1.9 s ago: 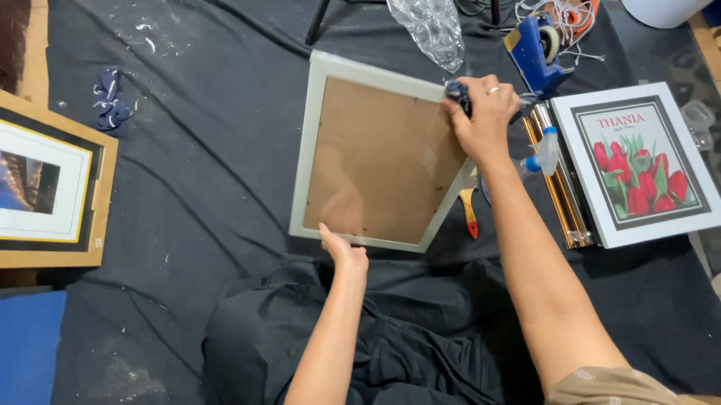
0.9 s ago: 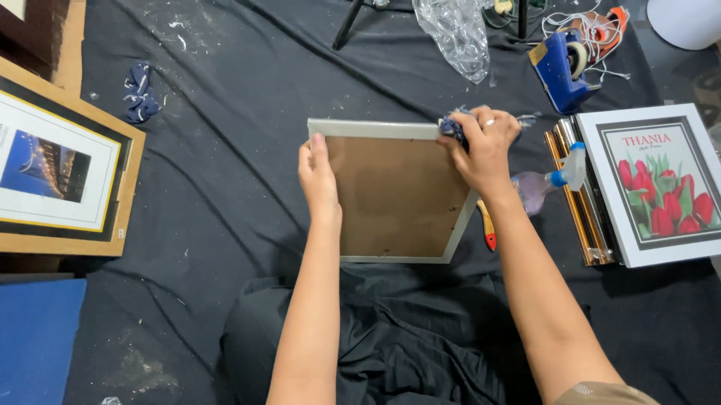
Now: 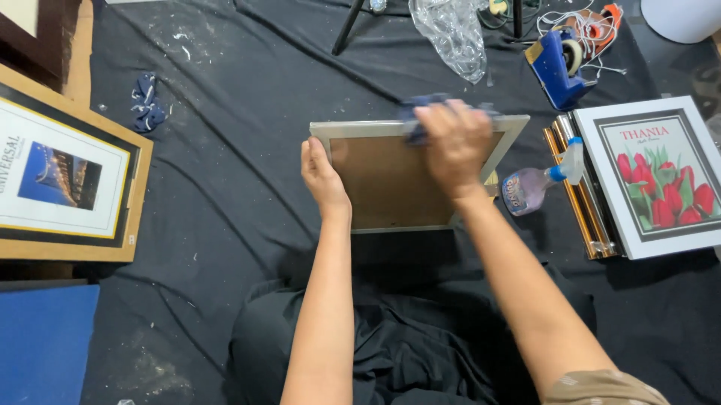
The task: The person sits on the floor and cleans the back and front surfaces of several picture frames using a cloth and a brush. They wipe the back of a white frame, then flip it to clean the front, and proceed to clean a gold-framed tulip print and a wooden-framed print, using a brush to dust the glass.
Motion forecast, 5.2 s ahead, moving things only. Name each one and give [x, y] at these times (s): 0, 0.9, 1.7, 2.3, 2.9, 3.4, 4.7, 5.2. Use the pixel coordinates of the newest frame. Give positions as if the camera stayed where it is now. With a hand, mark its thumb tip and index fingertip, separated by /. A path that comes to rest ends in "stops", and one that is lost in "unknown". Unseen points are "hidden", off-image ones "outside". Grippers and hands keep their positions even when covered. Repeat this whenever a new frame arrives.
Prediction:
white and gold picture frame with tulip print: [406, 178] [400, 177] [402, 173] [406, 169] [401, 170] [385, 168] [371, 167] [384, 198]
dark blue wiping cloth: [421, 116] [503, 103] [475, 184] [481, 174] [501, 131] [456, 202] [446, 212] [462, 215]
left hand: [314, 142]/[328, 144] [314, 131]/[312, 127] [310, 131]/[316, 126] [313, 130]/[322, 124] [310, 129]/[304, 124] [300, 131]/[303, 121] [282, 221]/[303, 223] [317, 254]/[324, 257]
right hand: [430, 130]/[420, 110] [503, 127]/[524, 95] [463, 194]/[481, 184] [476, 181]/[492, 166] [493, 144]/[516, 125] [459, 202]/[459, 195] [440, 211]/[450, 205] [457, 210]/[464, 212]

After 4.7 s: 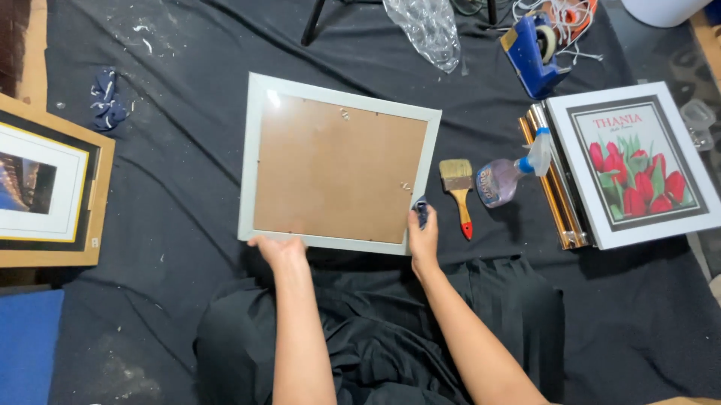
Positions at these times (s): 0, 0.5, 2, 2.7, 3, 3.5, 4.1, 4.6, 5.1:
white and gold picture frame with tulip print: [338, 169] [358, 198] [360, 195] [361, 193] [360, 193] [358, 191] [360, 191] stops
dark blue wiping cloth: [420, 211] [439, 214] [424, 133] [417, 129] [426, 200] [437, 218] [418, 220] [330, 235] [356, 213]
left hand: [238, 230]/[267, 230] [289, 258]/[299, 260] [395, 240]/[410, 245] [394, 238]/[413, 243] [396, 235]/[416, 241] [371, 224]/[383, 236] [278, 237]/[305, 241] [283, 238]/[307, 241] [283, 238]/[299, 247]
right hand: [413, 210]/[425, 204] [432, 209]/[442, 210] [424, 137]/[429, 117] [419, 131]/[423, 112] [425, 213]/[426, 189] [436, 222]/[438, 207] [426, 229]/[415, 214] [322, 251]/[318, 230] [325, 231]/[319, 217]

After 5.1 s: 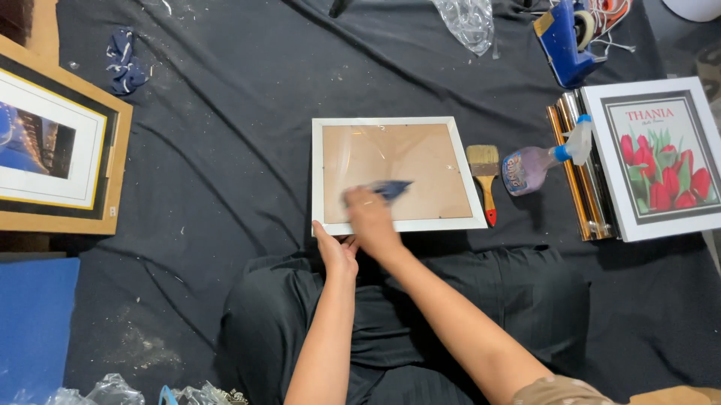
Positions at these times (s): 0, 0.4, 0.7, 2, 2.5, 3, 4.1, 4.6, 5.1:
dark blue wiping cloth: [383, 191] [436, 163] [331, 186] [337, 145] [394, 170] [431, 192] [434, 205] [353, 201] [359, 142]
right hand: [350, 208]/[345, 194] [435, 177]/[432, 160] [332, 209]/[318, 189] [328, 170]/[312, 157] [377, 188]/[372, 179] [423, 199]/[423, 184] [433, 222]/[423, 207] [348, 226]/[332, 207] [342, 152]/[340, 152]

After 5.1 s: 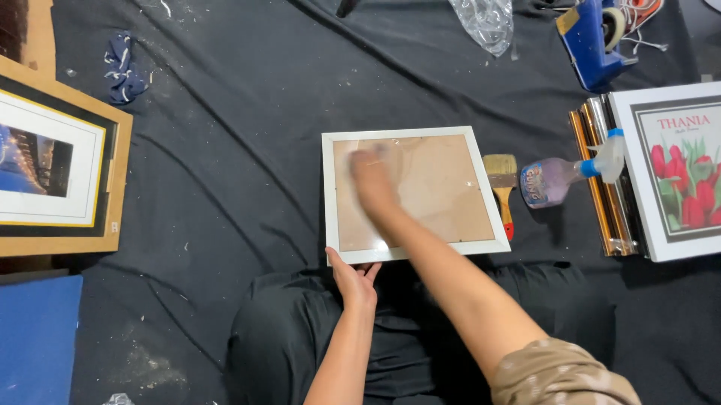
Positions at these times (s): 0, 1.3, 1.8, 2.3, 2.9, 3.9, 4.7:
white and gold picture frame with tulip print: [409, 192] [424, 182] [411, 198] [398, 182] [391, 204] stops
dark blue wiping cloth: [370, 153] [466, 193] [499, 159] [464, 90] [435, 198] [467, 215] [366, 240]
left hand: [324, 239]/[336, 249] [333, 224]/[316, 210] [356, 223]/[336, 189] [350, 207]/[344, 196] [344, 199]/[344, 202] [317, 196]/[347, 200] [293, 203]/[342, 192]
right hand: [352, 164]/[349, 162] [469, 206]/[458, 198] [487, 184]/[479, 160] [464, 100]/[459, 83] [443, 201]/[443, 204] [456, 217]/[466, 202] [347, 287]/[335, 261]

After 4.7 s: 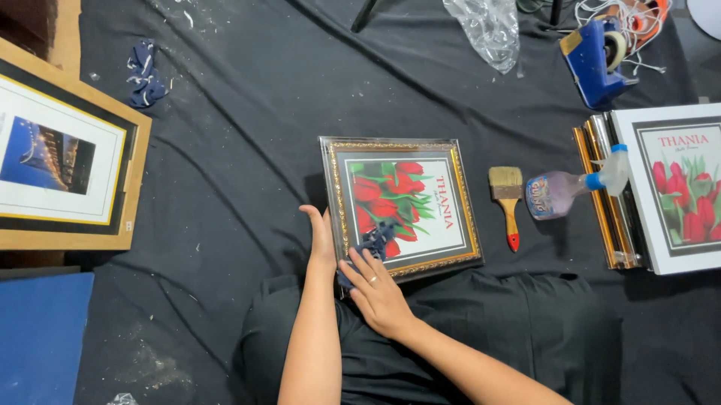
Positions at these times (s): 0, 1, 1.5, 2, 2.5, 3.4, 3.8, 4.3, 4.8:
dark blue wiping cloth: [373, 244] [375, 136] [452, 144] [478, 214] [368, 223] [372, 199] [402, 166] [357, 127] [456, 130]
left hand: [302, 207]/[350, 197] [334, 182]/[341, 192] [333, 192]/[336, 197] [338, 190]/[339, 194] [317, 208]/[356, 213] [325, 213]/[338, 212] [338, 198]/[344, 202] [342, 205]/[342, 210] [339, 205]/[341, 212]
right hand: [354, 290]/[343, 264] [372, 156]/[365, 135] [452, 157]/[456, 137] [464, 238]/[474, 220] [355, 268]/[344, 244] [393, 225]/[379, 208] [411, 194]/[397, 173] [357, 165]/[348, 144] [450, 149]/[449, 139]

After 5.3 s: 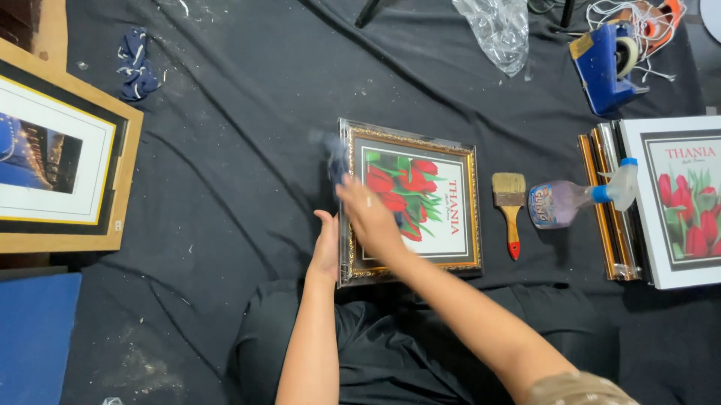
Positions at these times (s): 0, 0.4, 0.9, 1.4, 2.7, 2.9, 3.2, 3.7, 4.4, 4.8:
dark blue wiping cloth: [335, 160] [347, 132] [389, 232] [410, 143] [465, 148] [464, 144] [477, 189] [393, 208] [409, 157] [414, 132]
left hand: [317, 203]/[353, 197] [335, 197]/[356, 199] [335, 195]/[345, 195] [339, 192]/[349, 193] [342, 192]/[349, 196] [336, 200]/[343, 200] [329, 208]/[336, 207] [330, 206]/[339, 208] [335, 199]/[336, 208] [333, 199]/[334, 212]
right hand: [347, 206]/[335, 189] [363, 143]/[352, 133] [381, 268]/[375, 244] [404, 178]/[397, 156] [455, 156]/[462, 138] [460, 148]/[464, 132] [466, 208]/[471, 188] [381, 239]/[374, 219] [394, 183]/[391, 166] [410, 157]/[412, 130]

